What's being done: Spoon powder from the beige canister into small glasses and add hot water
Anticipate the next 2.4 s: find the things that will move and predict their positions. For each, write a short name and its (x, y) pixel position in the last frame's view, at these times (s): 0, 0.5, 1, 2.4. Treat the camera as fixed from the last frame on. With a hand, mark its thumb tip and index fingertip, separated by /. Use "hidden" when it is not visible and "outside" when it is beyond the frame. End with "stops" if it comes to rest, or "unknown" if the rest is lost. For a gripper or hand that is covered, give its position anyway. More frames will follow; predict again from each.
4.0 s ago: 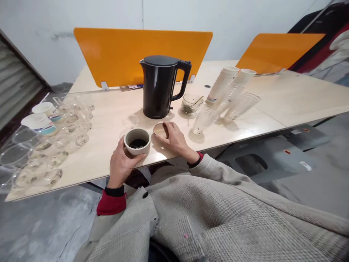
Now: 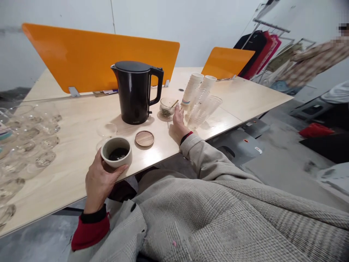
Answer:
right hand: (178, 105)/(181, 105) (177, 108)/(177, 107) (174, 118)/(180, 113) unknown

